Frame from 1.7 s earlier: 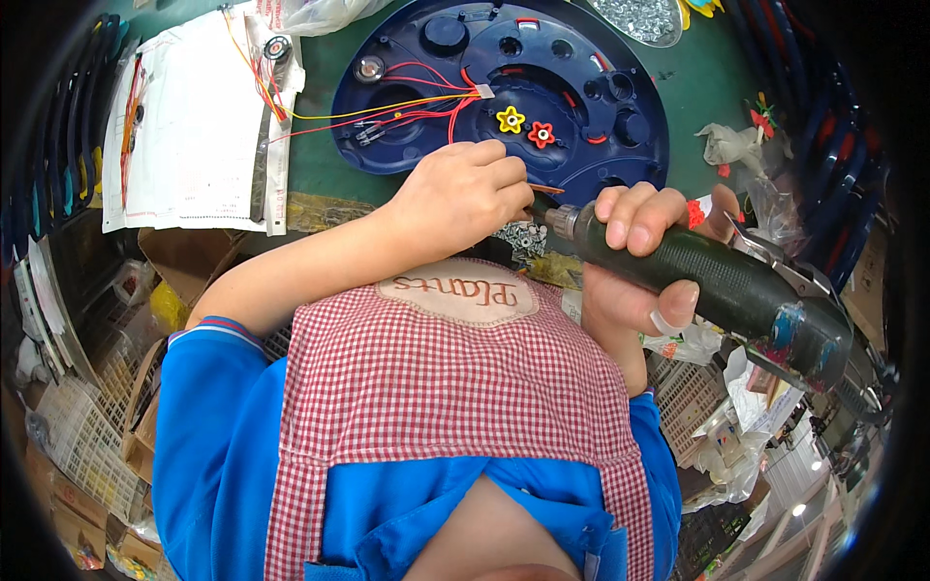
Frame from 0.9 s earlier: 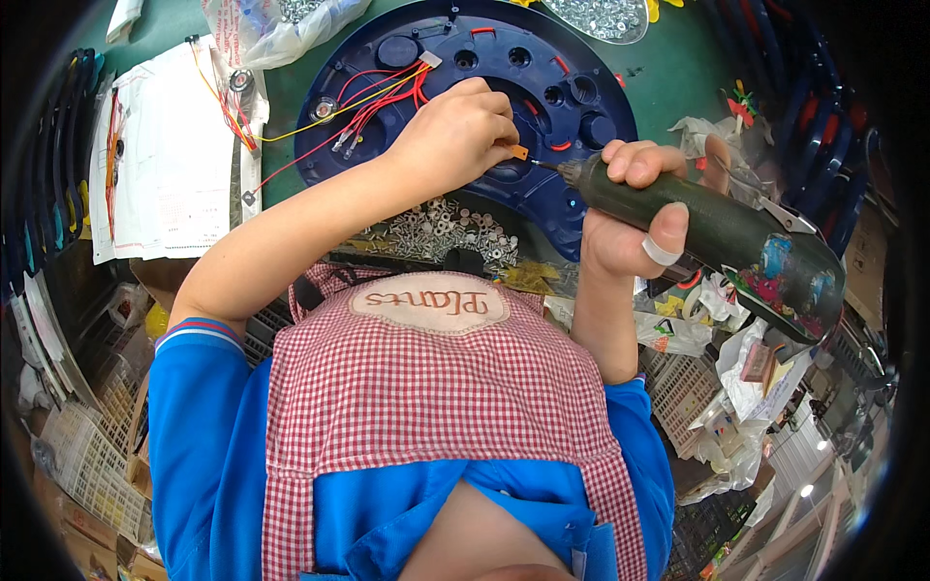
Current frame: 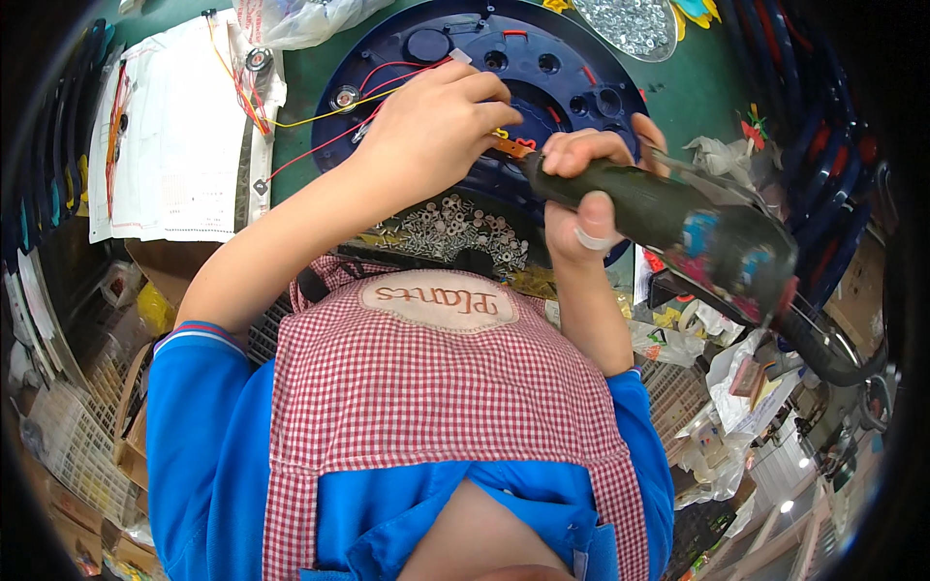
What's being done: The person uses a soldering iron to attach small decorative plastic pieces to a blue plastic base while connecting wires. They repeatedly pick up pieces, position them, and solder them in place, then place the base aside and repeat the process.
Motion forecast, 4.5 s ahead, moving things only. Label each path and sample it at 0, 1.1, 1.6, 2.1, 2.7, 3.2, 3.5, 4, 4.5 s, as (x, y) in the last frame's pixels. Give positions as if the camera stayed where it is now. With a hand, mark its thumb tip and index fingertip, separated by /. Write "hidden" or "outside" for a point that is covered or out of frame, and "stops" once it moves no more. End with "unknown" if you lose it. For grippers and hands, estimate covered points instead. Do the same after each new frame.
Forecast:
dark green electric screwdriver: (668, 221) (675, 199) (602, 269) (669, 289) (672, 283) (681, 198) (649, 169) (661, 143) (632, 91)
orange circuit board with red wires: (509, 145) (503, 142) (515, 148) (507, 144) (507, 144) (508, 148) (499, 145) (489, 145) (489, 145)
left hand: (493, 142)/(509, 119) (477, 141)/(478, 126) (468, 159)/(482, 132) (470, 239)/(472, 225) (482, 222)/(493, 203) (471, 201)/(477, 137) (473, 202)/(478, 143) (409, 60)/(392, 36) outside
right hand: (593, 208)/(646, 110) (593, 194)/(643, 86) (531, 281)/(575, 166) (658, 363)/(683, 184) (654, 373)/(696, 163) (631, 218)/(677, 74) (563, 166)/(613, 43) (611, 155)/(636, 10) (589, 125)/outside

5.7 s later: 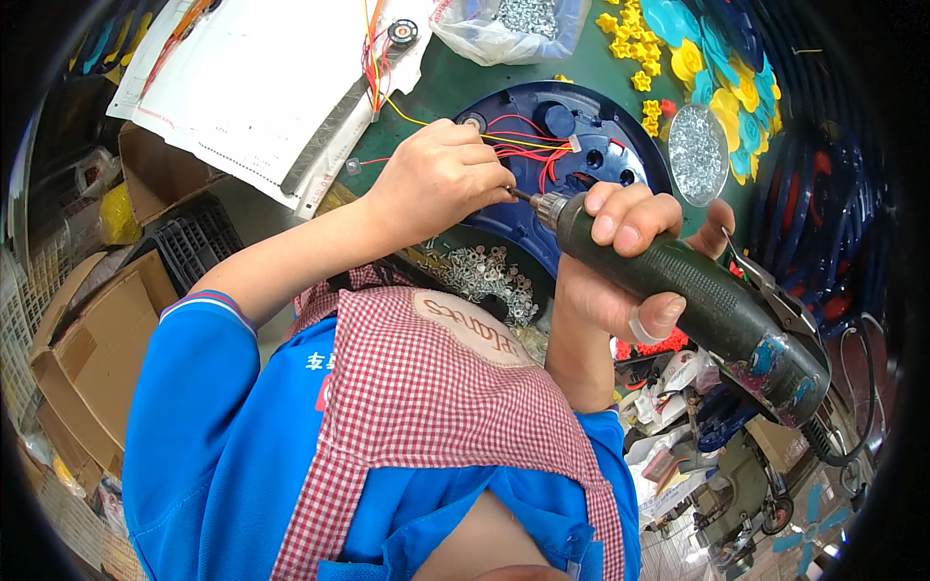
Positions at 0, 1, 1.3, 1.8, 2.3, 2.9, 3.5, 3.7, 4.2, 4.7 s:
dark green electric screwdriver: (690, 290) (629, 223) (644, 213) (646, 215) (666, 265) (654, 242) (632, 221) (676, 274) (682, 327) (689, 327)
left hand: (498, 195)/(504, 181) (452, 185)/(460, 174) (458, 180)/(459, 172) (456, 178)/(462, 166) (469, 183)/(476, 168) (458, 183)/(461, 172) (460, 182)/(469, 167) (472, 202)/(500, 173) (498, 222)/(526, 201) (481, 153)/(485, 134)
right hand: (673, 343)/(731, 198) (535, 217)/(591, 118) (563, 210)/(610, 100) (554, 207)/(594, 108) (642, 305)/(690, 146) (582, 232)/(630, 117) (543, 209)/(595, 100) (660, 303)/(699, 158) (662, 385)/(724, 232) (674, 364)/(724, 240)

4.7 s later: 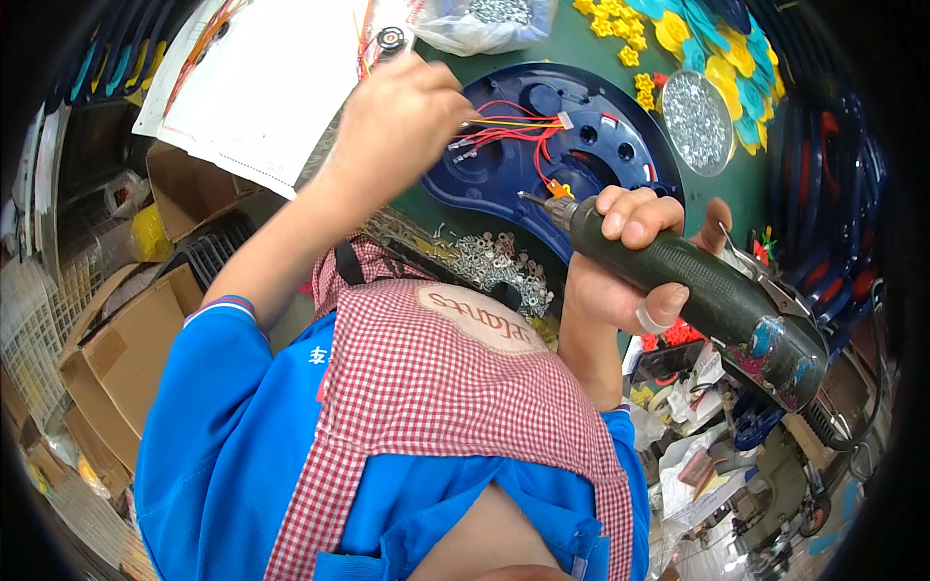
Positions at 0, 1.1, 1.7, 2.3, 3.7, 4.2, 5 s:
dark green electric screwdriver: (697, 283) (686, 378) (695, 365) (701, 359) (769, 328) (759, 337) (757, 334)
dark blue curved plastic base: (552, 157) (563, 180) (535, 192) stops
small round metal component: (465, 113) (545, 202) (606, 203) (655, 206) hidden hidden (672, 213)
left hand: (476, 140)/(477, 121) (524, 208)/(548, 200) (586, 204)/(605, 201) (646, 204)/(650, 196) (645, 222)/(659, 203) (627, 229)/(643, 212) (675, 125)/(676, 114)
right hand: (682, 322)/(724, 189) (664, 359)/(702, 313) (669, 363)/(720, 304) (672, 349)/(708, 274) (763, 362)/(803, 283) (745, 380)/(794, 288) (750, 322)/(779, 270)

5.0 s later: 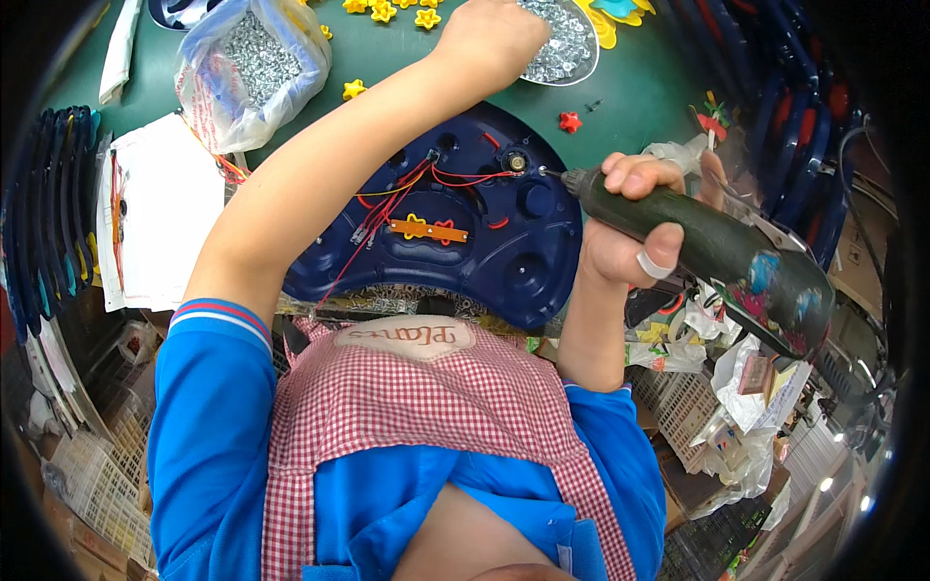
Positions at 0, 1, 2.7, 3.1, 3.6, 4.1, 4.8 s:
dark green electric screwdriver: (705, 244) (693, 229) (686, 253) (685, 251) (667, 198) (708, 231) (680, 253)
left hand: (526, 49)/(521, 38) (509, 181)/(508, 170) (501, 182)/(504, 165) (498, 184)/(508, 169) (475, 199)/(478, 173) (428, 190)/(435, 146) (385, 231)/(378, 189)
right hand: (676, 241)/(708, 142) (662, 221)/(693, 131) (684, 298)/(711, 162) (681, 288)/(709, 155) (616, 189)/(656, 93) (719, 237)/(693, 159) (417, 215)/(407, 191)

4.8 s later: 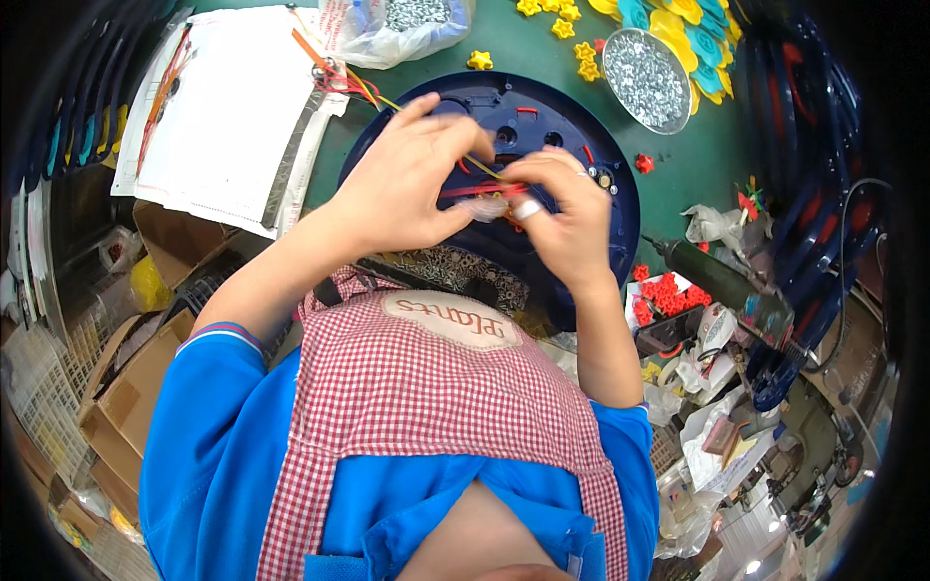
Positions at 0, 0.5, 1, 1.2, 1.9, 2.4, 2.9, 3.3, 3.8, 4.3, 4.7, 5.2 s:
wire harness with round speaker and orange strip: (343, 81) (346, 88) (346, 88) (346, 88) (347, 94) (345, 112) (344, 130) stops
left hand: (477, 196)/(491, 154) (556, 171)/(547, 196) (511, 154)/(505, 139) (480, 160)/(466, 140) (374, 115)/(385, 89) (405, 125)/(425, 100) (473, 149)/(475, 144) (487, 122)/(482, 116) (557, 200)/(550, 188) (514, 182)/(518, 163) (524, 161)/(532, 148) (490, 161)/(489, 150)
right hand: (509, 193)/(510, 168) (577, 164)/(575, 139) (544, 155)/(531, 140) (544, 148)/(535, 135) (516, 148)/(511, 132) (564, 167)/(560, 155) (561, 150)/(555, 129) (552, 142)/(554, 114) (575, 186)/(577, 169) (583, 209)/(580, 187) (575, 201)/(577, 186) (578, 190)/(576, 172)

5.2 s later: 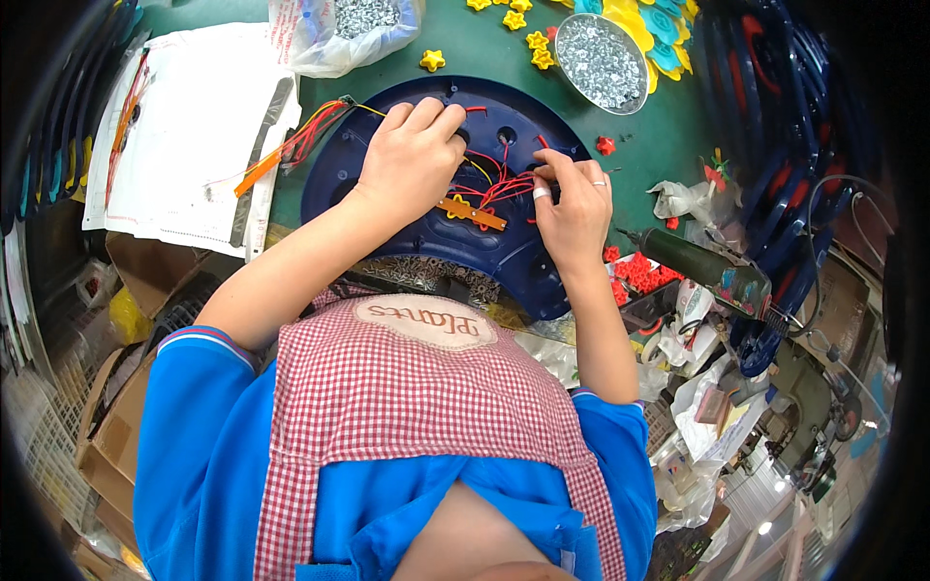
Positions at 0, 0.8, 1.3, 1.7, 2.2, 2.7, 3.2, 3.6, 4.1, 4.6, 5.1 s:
wire harness with round speaker and orange strip: (302, 139) (309, 126) (336, 125) (359, 140) (377, 139) (373, 124) (289, 130) (166, 179) (166, 179) (166, 179) hidden
left hand: (450, 160)/(448, 148) (349, 117)/(326, 112) (358, 143)/(361, 115) (374, 151)/(377, 120) (394, 143)/(395, 128) (357, 122)/(353, 128) (354, 99)/(351, 87) (340, 233)/(338, 192) unknown
right hand: (540, 180)/(537, 163) (361, 161)/(375, 115) (384, 151)/(379, 131) (400, 133)/(393, 123) (406, 138)/(409, 126) (456, 139)/(466, 137) (485, 120)/(486, 107) (597, 177)/(615, 160) (632, 166)/(625, 148) (621, 114)/(612, 105) (557, 21)/(558, 9)

